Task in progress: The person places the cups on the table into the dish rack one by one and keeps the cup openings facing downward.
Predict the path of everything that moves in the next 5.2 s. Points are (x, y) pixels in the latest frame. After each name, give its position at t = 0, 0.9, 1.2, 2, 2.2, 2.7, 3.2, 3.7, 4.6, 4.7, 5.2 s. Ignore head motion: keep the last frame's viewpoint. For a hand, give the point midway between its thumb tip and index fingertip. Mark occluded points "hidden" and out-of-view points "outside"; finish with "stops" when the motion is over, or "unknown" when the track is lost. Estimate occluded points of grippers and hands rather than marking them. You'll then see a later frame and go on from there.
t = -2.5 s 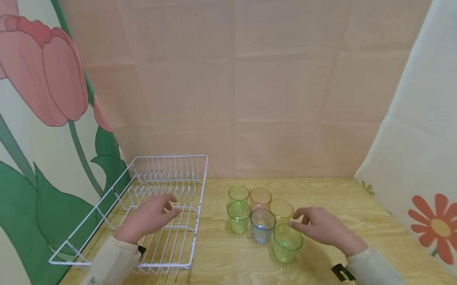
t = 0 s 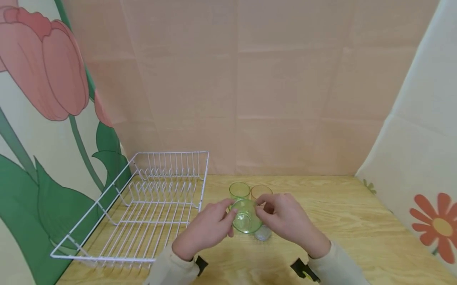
green transparent cup: (246, 216) (249, 219) (247, 218) (244, 215) (244, 215) (244, 215) (243, 216) (241, 218) (214, 221) (209, 218) (172, 197)
left hand: (252, 208) (256, 211) (258, 214) (250, 202) (251, 202) (254, 205) (249, 202) (248, 206) (224, 211) (217, 207) (179, 191)
right hand: (267, 209) (267, 197) (266, 201) (260, 203) (260, 203) (260, 204) (257, 207) (255, 211) (253, 221) (255, 220) (258, 218)

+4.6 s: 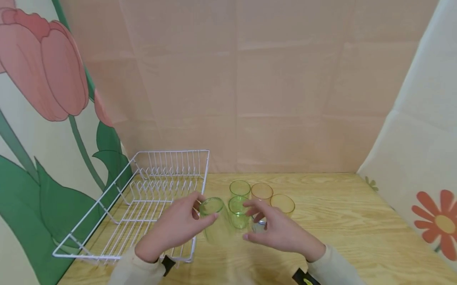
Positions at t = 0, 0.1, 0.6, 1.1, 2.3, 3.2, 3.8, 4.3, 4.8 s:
green transparent cup: (215, 219) (209, 216) (173, 196) (143, 193) (136, 199) stops
yellow transparent cup: (283, 206) (283, 206) (283, 206) (283, 206) (283, 206) (283, 206) (278, 210) (283, 205) (286, 195)
left hand: (225, 209) (217, 206) (179, 190) (153, 190) (143, 194) (166, 188) (207, 206) (227, 209) (241, 217)
right hand: (253, 220) (256, 219) (259, 217) (261, 217) (263, 222) (304, 200) (302, 204) (307, 200) (311, 188)

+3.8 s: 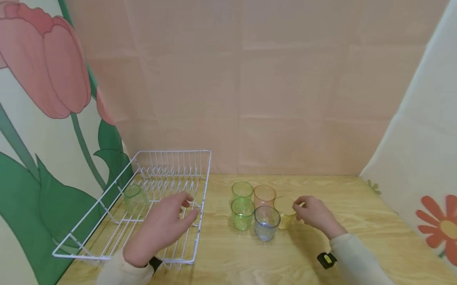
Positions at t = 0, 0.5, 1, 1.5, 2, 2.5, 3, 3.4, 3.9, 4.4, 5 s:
yellow transparent cup: (285, 212) (289, 207) (292, 195) (273, 206) (261, 220) (257, 220) (258, 222) (259, 226) (259, 227) (257, 226) (254, 226)
left hand: (209, 207) (230, 211) (244, 218) (257, 214) (262, 211) (260, 213) (261, 217) (263, 221) (266, 219) (261, 215) (261, 217)
right hand: (306, 206) (311, 203) (315, 191) (296, 200) (282, 212) (276, 211) (276, 204) (275, 205) (273, 210) (271, 214) (269, 213)

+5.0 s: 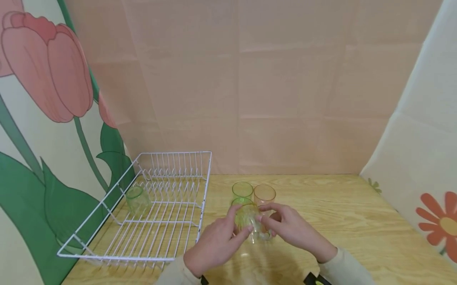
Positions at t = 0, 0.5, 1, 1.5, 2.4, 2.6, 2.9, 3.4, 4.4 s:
yellow transparent cup: (252, 224) (252, 224) (253, 226) (253, 227) (247, 234) (244, 233) (229, 221) (193, 198) (164, 197)
left hand: (260, 216) (262, 218) (264, 222) (261, 216) (260, 229) (256, 227) (241, 215) (204, 192) (173, 196)
right hand: (268, 212) (269, 213) (266, 217) (265, 219) (261, 233) (261, 230) (264, 225) (269, 222) (269, 224)

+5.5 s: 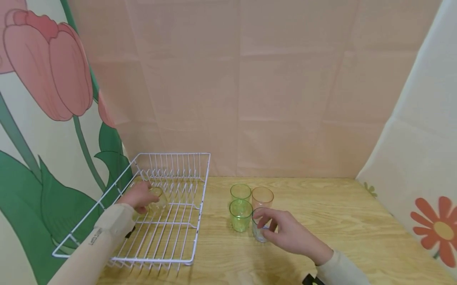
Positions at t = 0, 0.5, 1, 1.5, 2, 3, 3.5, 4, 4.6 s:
blue transparent cup: (262, 226) (262, 226) (264, 224) (264, 226) (265, 226) (254, 227) (253, 226) (253, 229) (254, 233)
left hand: (166, 193) (169, 189) (193, 194) (222, 205) (234, 210) (256, 216) (256, 220) (256, 223) (258, 229)
right hand: (269, 224) (283, 212) (283, 218) (284, 220) (286, 221) (275, 220) (273, 220) (270, 212) (272, 211)

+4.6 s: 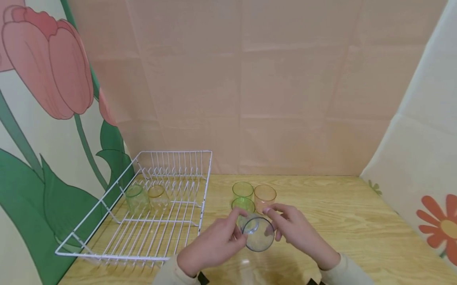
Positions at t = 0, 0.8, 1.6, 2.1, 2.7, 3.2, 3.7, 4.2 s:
left hand: (261, 228) (262, 221) (260, 220) (261, 223) (264, 227) (265, 229) (262, 217) (261, 216)
right hand: (275, 209) (272, 215) (270, 219) (270, 217) (269, 220) stops

